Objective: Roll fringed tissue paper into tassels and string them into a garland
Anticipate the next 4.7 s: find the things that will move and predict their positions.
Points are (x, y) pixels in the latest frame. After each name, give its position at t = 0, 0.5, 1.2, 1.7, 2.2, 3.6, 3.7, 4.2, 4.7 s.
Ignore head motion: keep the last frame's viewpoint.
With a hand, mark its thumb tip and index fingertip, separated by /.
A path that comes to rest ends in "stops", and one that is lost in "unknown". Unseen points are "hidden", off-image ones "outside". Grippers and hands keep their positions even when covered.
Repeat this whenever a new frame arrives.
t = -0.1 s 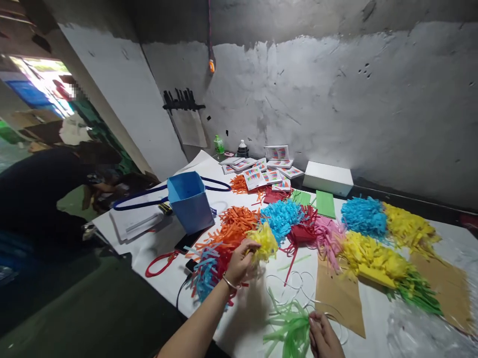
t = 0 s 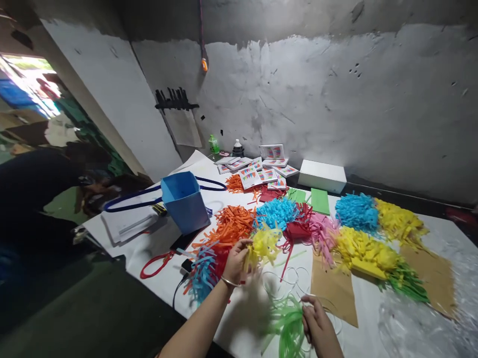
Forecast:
white ribbon string: (297, 284) (305, 295) (304, 295) (320, 315) (328, 320) (335, 333) (335, 333) (336, 331) (330, 326)
green paper tassel: (288, 326) (297, 350) (299, 357) (321, 333) (325, 331) (318, 350) stops
yellow paper tassel: (262, 247) (278, 287) (289, 316) outside outside (317, 337) (317, 337) (310, 329) (309, 332)
left hand: (250, 252)/(251, 245) (272, 281)/(275, 276) (249, 266)/(243, 253) (310, 329)/(309, 340) (317, 332)/(315, 339) (314, 339)/(316, 339) (313, 340)/(316, 339) (313, 345)/(320, 338) (311, 343)/(316, 340)
right hand: (305, 304)/(301, 303) (303, 307)/(300, 284) (306, 307)/(300, 307) (328, 345)/(320, 346) (339, 350)/(330, 352) outside (338, 357)/outside (335, 346)/(331, 357) (330, 343)/(326, 355)

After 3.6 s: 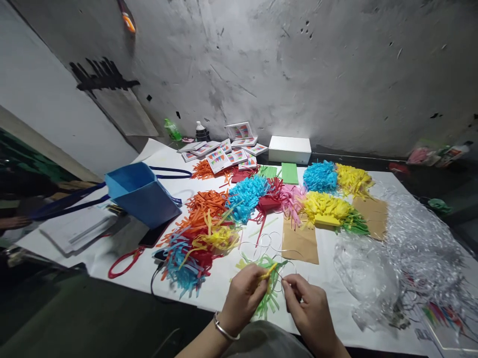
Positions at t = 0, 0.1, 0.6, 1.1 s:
right hand: (284, 286)/(281, 290) (282, 286)/(280, 290) (281, 279)/(280, 289) (278, 278)/(277, 288)

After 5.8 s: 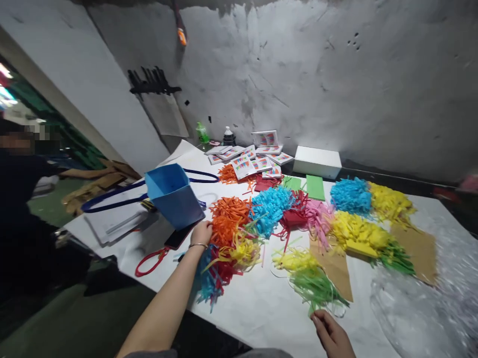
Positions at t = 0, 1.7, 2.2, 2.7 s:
white ribbon string: (314, 306) hidden (321, 311) (306, 281)
pink paper tassel: hidden (245, 247) (261, 243) (289, 279)
left hand: (211, 226)/(214, 227) (228, 235)/(230, 226) (268, 248)/(269, 247) (302, 292)/(305, 279)

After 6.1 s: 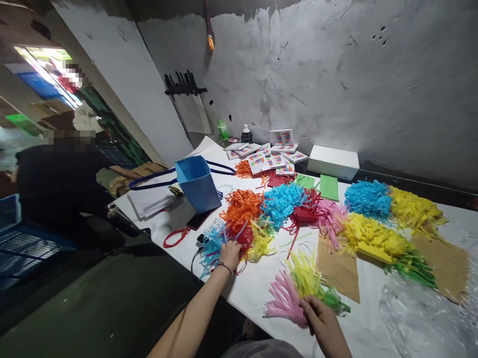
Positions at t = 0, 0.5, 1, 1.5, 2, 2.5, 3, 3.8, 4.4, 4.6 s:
white ribbon string: (303, 300) (307, 302) (303, 300) (305, 296) (311, 298) (318, 299) (310, 297) (318, 300) (319, 299) (330, 304)
red paper tassel: (242, 242) (242, 242) (238, 236) (267, 268) (304, 293) (304, 288) (300, 278) (313, 300) (296, 277) (296, 277)
blue paper tassel: (217, 245) (214, 248) (214, 248) (251, 287) (281, 310) (282, 289) (292, 306) (289, 315) (293, 318) (296, 310)
left hand: (240, 251)/(244, 250) (232, 258)/(235, 257) (248, 245)/(247, 245) (266, 263)/(263, 264) (306, 292)/(301, 293) (310, 314)/(312, 315) (310, 315)/(313, 280) (309, 288)/(306, 288) (315, 299)/(314, 303) (313, 317)/(318, 317)
right hand: (302, 300)/(303, 315) (305, 301)/(304, 314) (301, 299)/(302, 315) (304, 297)/(300, 303) (312, 299)/(309, 310) (320, 294)/(317, 303) (313, 300)/(306, 301) (319, 299)/(317, 309) (319, 292)/(313, 287) (334, 286)/(331, 290)

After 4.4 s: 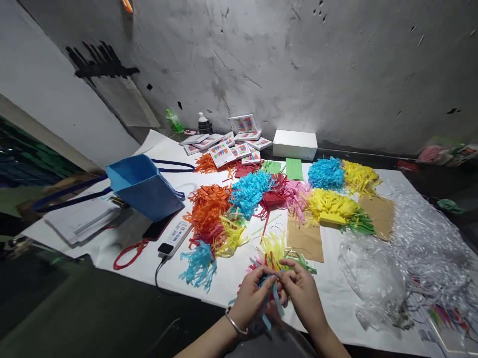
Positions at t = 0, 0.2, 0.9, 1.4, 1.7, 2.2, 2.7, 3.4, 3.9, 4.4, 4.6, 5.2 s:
white ribbon string: (281, 275) (291, 277) (284, 262) (279, 252) (275, 249) (287, 256) (278, 279) (282, 282) stops
blue paper tassel: (269, 296) (269, 289) (242, 279) stops
orange paper tassel: (212, 202) (212, 202) (203, 198) (213, 206) (257, 250) (268, 260) (265, 298) (270, 305) (271, 307) (271, 302) (273, 295) (262, 286)
left hand: (277, 277)/(277, 281) (279, 292)/(284, 291) (213, 199)/(213, 195) (228, 211)/(231, 213) (264, 256)/(263, 259) (265, 267)/(263, 256) (268, 265)/(267, 263) (273, 271)/(271, 272) (276, 273)/(272, 273) (276, 274)/(274, 275) (277, 276)/(276, 277) (279, 285)/(282, 287)
right hand: (279, 270)/(277, 266) (293, 260)/(292, 263) unknown

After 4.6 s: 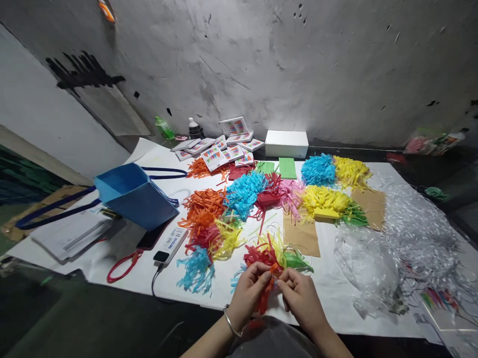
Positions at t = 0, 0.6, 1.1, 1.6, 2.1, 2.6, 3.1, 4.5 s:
white ribbon string: (278, 280) (276, 279) (277, 286) (279, 287) (276, 281) (254, 242) (300, 249) (284, 254)
red paper tassel: (261, 256) (261, 256) (261, 256) (261, 256) (261, 256) (319, 255) (366, 245) (366, 245)
blue paper tassel: (238, 278) (238, 278) (238, 278) (238, 278) (278, 279) (307, 280) (346, 267) (346, 267)
orange paper tassel: (265, 290) (254, 283) (264, 287) (267, 289) (267, 295) (333, 286) (373, 279) (373, 279)
left hand: (272, 273)/(271, 274) (274, 281)/(277, 283) (275, 282)/(275, 286) (276, 283)/(277, 288) (273, 276)/(273, 282) (168, 223)/(167, 232) (271, 252)/(271, 255) (231, 237)/(234, 234)
right hand: (278, 278)/(283, 290) (275, 274)/(273, 275) (275, 284)/(272, 272) (276, 282)/(271, 272) (275, 281)/(272, 289) (343, 258)/(337, 262) (270, 259)/(264, 260) (267, 280)/(270, 287)

